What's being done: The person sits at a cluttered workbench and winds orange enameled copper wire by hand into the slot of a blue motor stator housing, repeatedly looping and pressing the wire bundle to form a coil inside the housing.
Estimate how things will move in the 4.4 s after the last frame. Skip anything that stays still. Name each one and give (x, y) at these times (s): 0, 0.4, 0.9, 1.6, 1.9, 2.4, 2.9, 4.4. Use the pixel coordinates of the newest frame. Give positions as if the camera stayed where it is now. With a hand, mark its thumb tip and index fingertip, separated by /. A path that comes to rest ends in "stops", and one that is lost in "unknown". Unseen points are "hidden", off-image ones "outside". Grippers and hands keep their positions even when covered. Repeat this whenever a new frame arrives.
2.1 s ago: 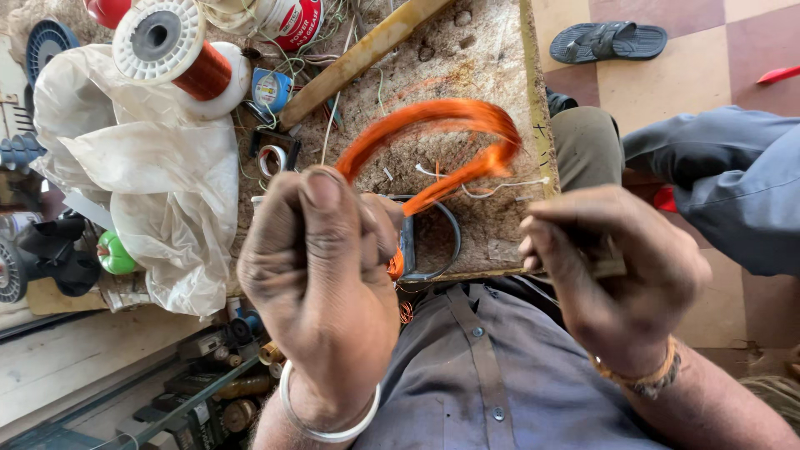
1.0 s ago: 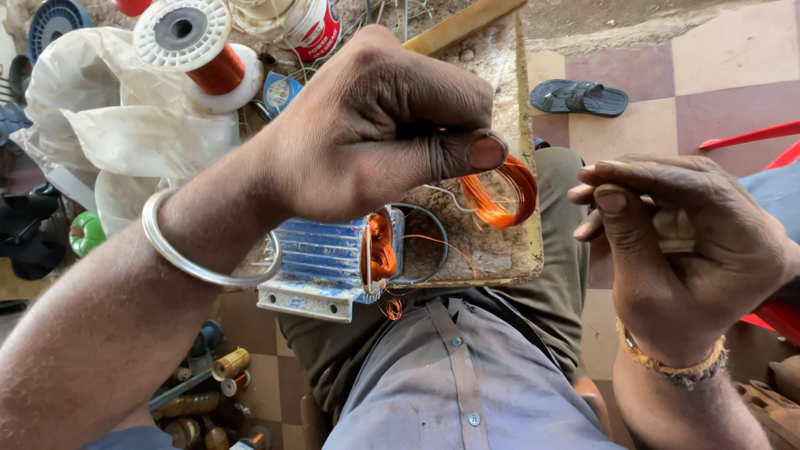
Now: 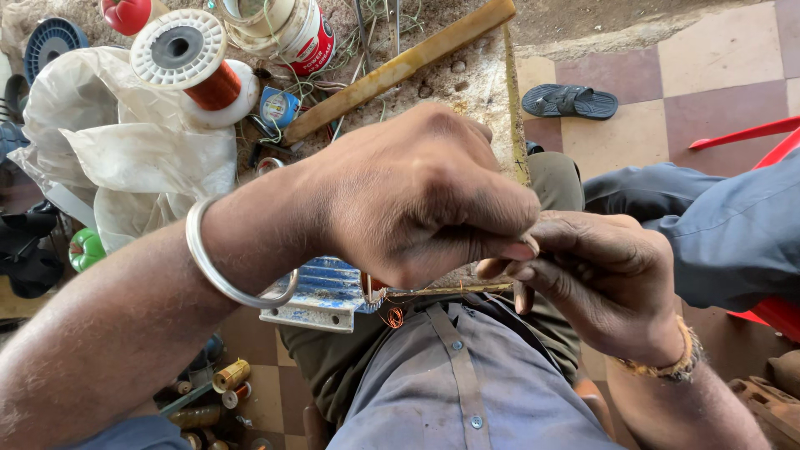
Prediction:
orange copper wire coil: (520, 227) (527, 239) (510, 258) (462, 148) (480, 148) (498, 154) (522, 125) (490, 122)
left hand: (524, 258)/(473, 236) (536, 207)/(439, 196) (508, 257)/(422, 208) (354, 180)/(332, 145) (380, 182)/(371, 133) (384, 158)/(394, 89) (387, 145)/(374, 107) (357, 107)/(340, 82)
right hand: (526, 267)/(512, 237) (549, 185)/(533, 121) (518, 176)/(489, 176) (504, 163)/(487, 145) (507, 169)/(495, 147) (516, 185)/(518, 151) (451, 280)/(432, 254) (496, 220)/(501, 172)

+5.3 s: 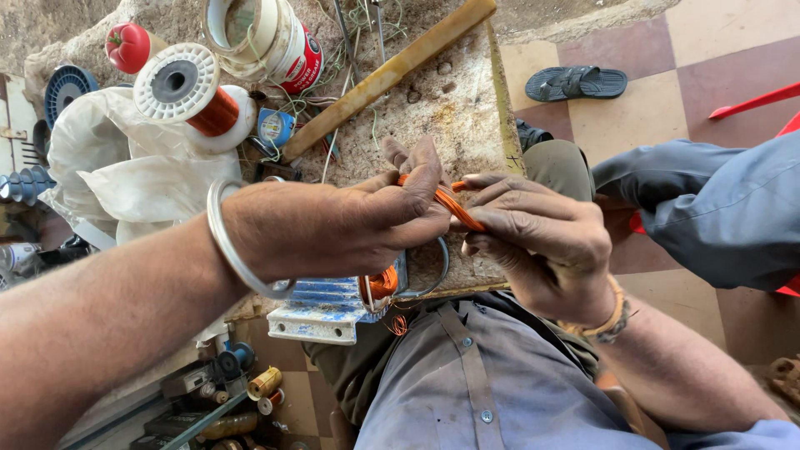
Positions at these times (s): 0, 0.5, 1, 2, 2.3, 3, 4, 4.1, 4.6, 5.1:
orange copper wire coil: (448, 204) (440, 226) (428, 265) (406, 294) (395, 286) (402, 282) (454, 254) (452, 236) (486, 121) (426, 108)
left hand: (380, 179)/(407, 150) (423, 315)/(420, 256) (425, 325)/(425, 306) (389, 360)/(408, 360) (374, 347)/(392, 352) (370, 339)/(396, 348) (455, 304)/(456, 257) (482, 255)/(453, 234) (500, 47)/(484, 87) (381, 32)/(403, 92)
right hand: (466, 241)/(463, 214) (461, 259)/(456, 242) (452, 318)/(429, 293) (443, 321)/(411, 295) (454, 311)/(403, 283) (454, 314)/(421, 294) (485, 261)/(475, 256) (489, 235)/(481, 228) (492, 212)/(514, 193) (463, 248)/(451, 267)

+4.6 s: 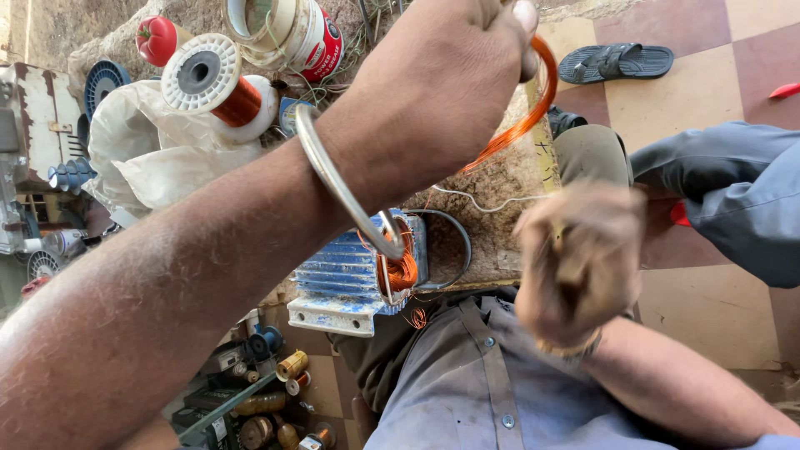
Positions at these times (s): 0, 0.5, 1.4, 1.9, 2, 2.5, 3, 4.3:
orange copper wire coil: (515, 103) (444, 88) (427, 260) (422, 248) (424, 239) (421, 224) (440, 245) (427, 263)
left hand: (533, 15)/(513, 63) (393, 0)/(419, 70) (388, 327)/(413, 340) (391, 319)/(416, 311) (388, 313)/(415, 303) (358, 263)/(397, 298) (387, 260)/(410, 301) (366, 272)/(394, 299)
right hand: (519, 204)/(546, 184) (487, 243)/(473, 264) (488, 192)/(482, 210) (481, 249)/(491, 186) (467, 260)/(482, 196) (470, 303)/(490, 236) (427, 271)/(427, 235) (431, 289)/(418, 239)

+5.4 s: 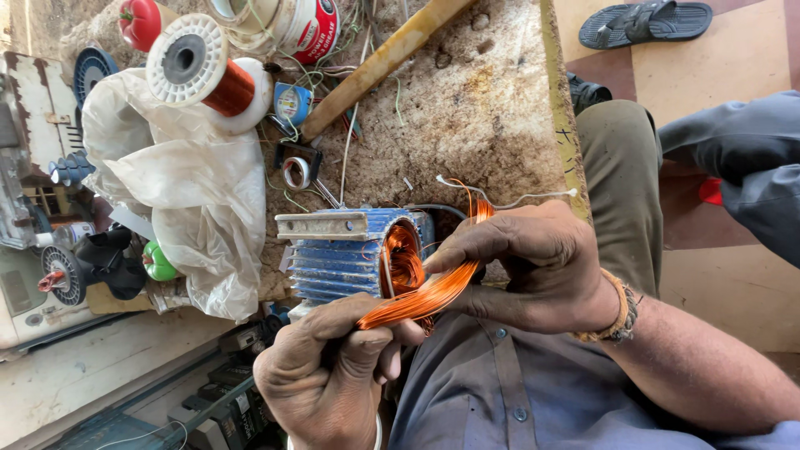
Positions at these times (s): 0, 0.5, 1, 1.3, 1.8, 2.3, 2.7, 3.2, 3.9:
orange copper wire coil: (431, 281) (417, 216) (397, 175) (393, 197) (429, 93) (420, 89) (435, 96) (419, 195) (440, 217)
blue motor stator housing: (348, 260) (348, 260) (339, 251) (335, 291) (367, 260) (365, 238) (349, 274) stops
left hand: (371, 328)/(381, 304) (389, 328)/(300, 240) (317, 303)/(308, 168) (320, 340)/(318, 185) (339, 251)/(368, 166) (336, 189)/(342, 137) (404, 225)/(403, 205) (402, 169)/(405, 168) (284, 181)/(289, 168)
right hand: (452, 299)/(444, 260) (451, 242)/(442, 194) (435, 203)/(435, 148) (453, 230)/(446, 167) (462, 131)/(457, 99) (444, 122)/(445, 95) (452, 133)/(459, 108) (457, 205)/(452, 183) (463, 244)/(439, 217)

